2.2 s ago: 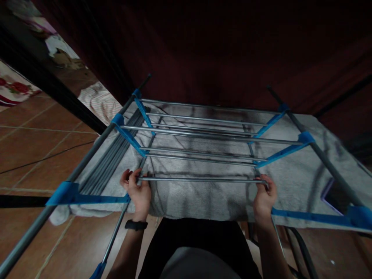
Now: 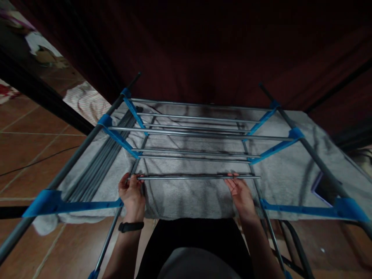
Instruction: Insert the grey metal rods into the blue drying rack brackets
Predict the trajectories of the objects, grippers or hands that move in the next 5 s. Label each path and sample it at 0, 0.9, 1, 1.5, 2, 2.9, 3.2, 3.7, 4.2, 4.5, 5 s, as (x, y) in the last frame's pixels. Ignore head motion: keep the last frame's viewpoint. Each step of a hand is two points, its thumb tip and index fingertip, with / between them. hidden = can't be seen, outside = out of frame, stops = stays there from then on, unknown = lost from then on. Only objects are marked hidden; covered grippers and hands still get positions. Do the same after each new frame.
grey metal rod: (196, 177) (195, 176) (196, 176) (200, 177) (204, 177) (205, 178) (204, 177) (206, 178) stops
left hand: (136, 175)/(129, 175) (144, 174)/(142, 175) (146, 174)/(145, 174) (162, 176)/(158, 179) (173, 177)/(171, 181) (179, 184)/(183, 178) (177, 184)/(184, 177) (178, 186)/(187, 177) stops
right hand: (234, 179)/(236, 176) (228, 179)/(230, 177) (229, 178)/(230, 177) stops

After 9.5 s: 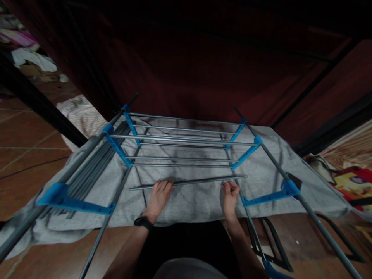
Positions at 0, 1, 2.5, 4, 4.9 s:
grey metal rod: (191, 182) (198, 184) (198, 182) (193, 179) (195, 177)
left hand: (172, 188)/(175, 186) (168, 188)/(173, 184) (156, 185)/(161, 180) (147, 185)/(152, 179) (147, 183)/(151, 179)

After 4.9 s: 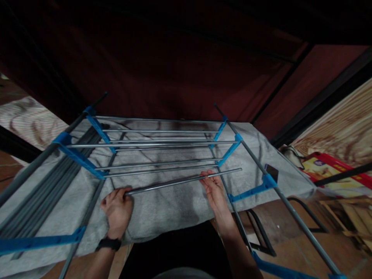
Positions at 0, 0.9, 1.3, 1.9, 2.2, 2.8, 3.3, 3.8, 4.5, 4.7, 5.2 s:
grey metal rod: (180, 182) (182, 186) (180, 188) (179, 188) (179, 188) (179, 187) (183, 185) (179, 187) (171, 187) (170, 188) (166, 188)
left hand: (127, 196)/(131, 190) (139, 196)/(144, 188) (145, 196)/(147, 191) (144, 198)/(150, 191) (144, 196)/(149, 189) (145, 195)/(148, 191) (146, 195)/(148, 190) (143, 196)/(148, 189) (151, 194)/(159, 187) stops
right hand: (207, 178)/(210, 173) (209, 181)/(211, 183) (208, 183)/(210, 184) (208, 185)/(210, 184) (208, 184)/(210, 184) (208, 184)/(211, 186) (199, 186)/(200, 181) (193, 187)/(194, 185) (196, 187)/(196, 185) (197, 188)/(198, 187) (194, 187)/(194, 185)

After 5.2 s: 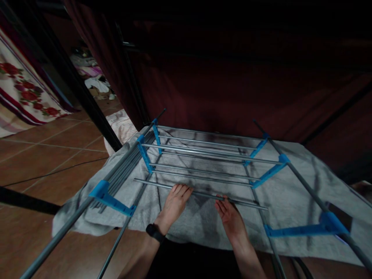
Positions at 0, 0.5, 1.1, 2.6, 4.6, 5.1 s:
grey metal rod: (198, 193) (195, 189) (200, 191) (179, 170) (201, 193) (208, 195)
left hand: (185, 196)/(194, 191) (181, 193)/(191, 188) (190, 193)/(195, 191) (200, 194)/(210, 190) (180, 193)/(186, 189) (174, 193)/(179, 189)
right hand: (225, 200)/(225, 198) (235, 197)/(234, 194) (241, 196)/(240, 194) (207, 181)/(199, 173) (246, 202)/(245, 202) (251, 203)/(252, 204)

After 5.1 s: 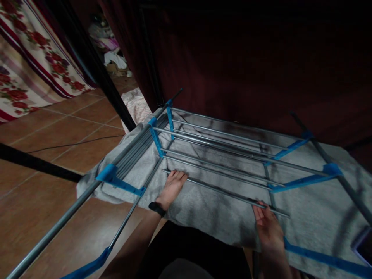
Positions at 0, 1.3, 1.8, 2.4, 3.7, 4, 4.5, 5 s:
grey metal rod: (218, 190) (216, 189) (215, 189) (209, 183) (226, 174) (226, 173) (223, 175) (223, 176)
left hand: (183, 181)/(188, 178) (184, 183)/(189, 178) (184, 182)/(190, 177) (177, 177)/(181, 174) (178, 174)/(178, 171) stops
right hand: (266, 207)/(267, 208) (267, 207)/(267, 207) (266, 208)/(267, 208) (261, 197)/(262, 198) (275, 175)/(275, 176) (276, 175)/(277, 178) (273, 176)/(272, 175) (275, 178)/(271, 182)

